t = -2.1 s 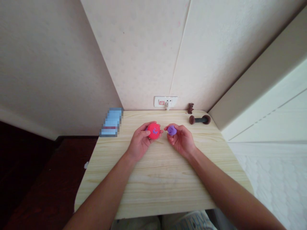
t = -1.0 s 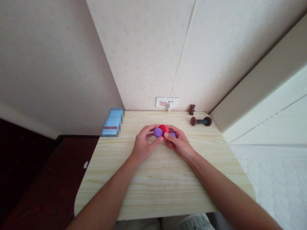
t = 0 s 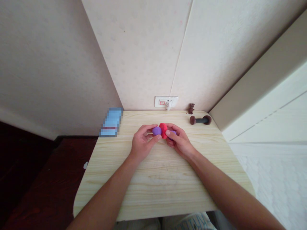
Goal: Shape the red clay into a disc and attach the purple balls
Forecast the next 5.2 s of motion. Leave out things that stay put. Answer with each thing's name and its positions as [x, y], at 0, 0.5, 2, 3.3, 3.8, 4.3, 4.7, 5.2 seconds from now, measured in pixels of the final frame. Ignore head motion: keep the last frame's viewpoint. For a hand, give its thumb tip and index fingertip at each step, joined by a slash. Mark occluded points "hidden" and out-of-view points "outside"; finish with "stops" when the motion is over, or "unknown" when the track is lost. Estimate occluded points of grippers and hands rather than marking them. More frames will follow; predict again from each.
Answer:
left hand: [161, 136]/[158, 126] [159, 134]/[159, 126] [157, 130]/[156, 124] [159, 132]/[159, 125] [158, 130]/[158, 125] [158, 130]/[157, 125] [158, 130]/[157, 125] [156, 128]/[158, 126]
right hand: [165, 131]/[162, 126] [159, 139]/[163, 126] [163, 137]/[160, 131] [164, 134]/[166, 132] [165, 134]/[164, 131] [164, 135]/[163, 133] [164, 136]/[161, 133] [163, 138]/[160, 132]

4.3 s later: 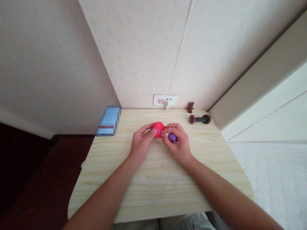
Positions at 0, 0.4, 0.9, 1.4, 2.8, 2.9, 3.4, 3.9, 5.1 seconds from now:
red clay disc: [159, 129] [158, 129] [158, 132] [157, 137] stops
purple clay ball: [172, 137] [172, 139] [172, 139] [171, 142] [171, 141] [171, 141] [169, 142] [168, 142] [168, 144]
left hand: [157, 130]/[156, 123] [156, 129]/[156, 124] [155, 127]/[157, 125] [156, 128]/[161, 132] [158, 129]/[159, 139] [157, 128]/[159, 139] [155, 127]/[156, 139] stops
right hand: [163, 134]/[162, 132] [163, 135]/[160, 133] [162, 137]/[158, 132] [161, 140]/[156, 137] [162, 139]/[160, 140] [161, 140]/[159, 140] [159, 142]/[158, 142] stops

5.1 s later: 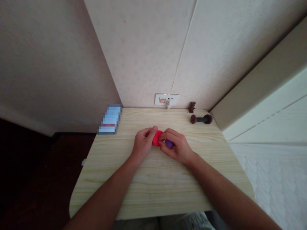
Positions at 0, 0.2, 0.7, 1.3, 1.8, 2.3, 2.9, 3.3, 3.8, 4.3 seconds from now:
red clay disc: [157, 138] [158, 138] [157, 138] [157, 138] [157, 137] [157, 136] [157, 136] [158, 137] [154, 128] [154, 128]
purple clay ball: [169, 144] [170, 143] [171, 141] [173, 140] [172, 141] [170, 140] [170, 140] [172, 138] [174, 128] [177, 129]
left hand: [157, 127]/[155, 139] [156, 126]/[156, 138] [156, 126]/[157, 137] [156, 126]/[159, 137] [155, 126]/[158, 136] [154, 126]/[157, 134] [155, 126]/[158, 133] [156, 127]/[159, 132] [150, 122]/[152, 122] [150, 122]/[153, 121]
right hand: [161, 142]/[159, 143] [161, 142]/[157, 141] [160, 140]/[159, 138] [161, 139]/[159, 136] [162, 138]/[158, 136] [158, 139]/[159, 136] [159, 139]/[160, 138] [162, 136]/[162, 137] [175, 121]/[171, 124] [175, 122]/[173, 128]

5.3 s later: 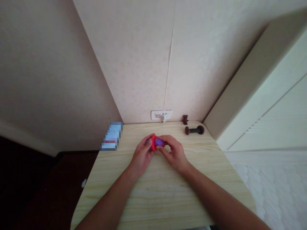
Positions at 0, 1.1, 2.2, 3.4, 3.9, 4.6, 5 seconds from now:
purple clay ball: [151, 148] [148, 147] [151, 139] [153, 142] hidden hidden hidden
left hand: [152, 139]/[154, 134] [150, 143]/[151, 135] [151, 141]/[150, 136] [156, 146]/[152, 137] [153, 141]/[153, 138] [155, 143]/[156, 141] [154, 143]/[155, 140]
right hand: [158, 147]/[157, 139] [158, 147]/[157, 137] [163, 140]/[162, 134] [160, 145]/[161, 133] [162, 146]/[159, 137] [156, 156]/[158, 138] [156, 155]/[157, 134]

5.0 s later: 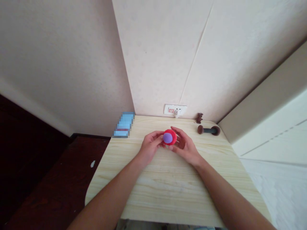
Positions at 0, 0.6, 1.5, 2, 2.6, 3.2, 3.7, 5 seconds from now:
red clay disc: [170, 137] [169, 134] [169, 135] [168, 136] [168, 135] [168, 136] [167, 135] [165, 133]
purple clay ball: [167, 138] [174, 134] [174, 135] [173, 135] [173, 135] [173, 136] [172, 135] [171, 134]
left hand: [166, 137]/[167, 134] [165, 135]/[164, 130] [167, 137]/[164, 129] [165, 137]/[163, 130] [164, 139]/[163, 131] [165, 139]/[165, 133] [164, 139]/[165, 133] [162, 133]/[160, 131]
right hand: [168, 149]/[170, 129] [172, 140]/[173, 130] [174, 139]/[173, 131] [172, 139]/[172, 132] [172, 139]/[173, 132] [172, 139]/[172, 133] [172, 139]/[170, 132] [175, 135]/[175, 126]

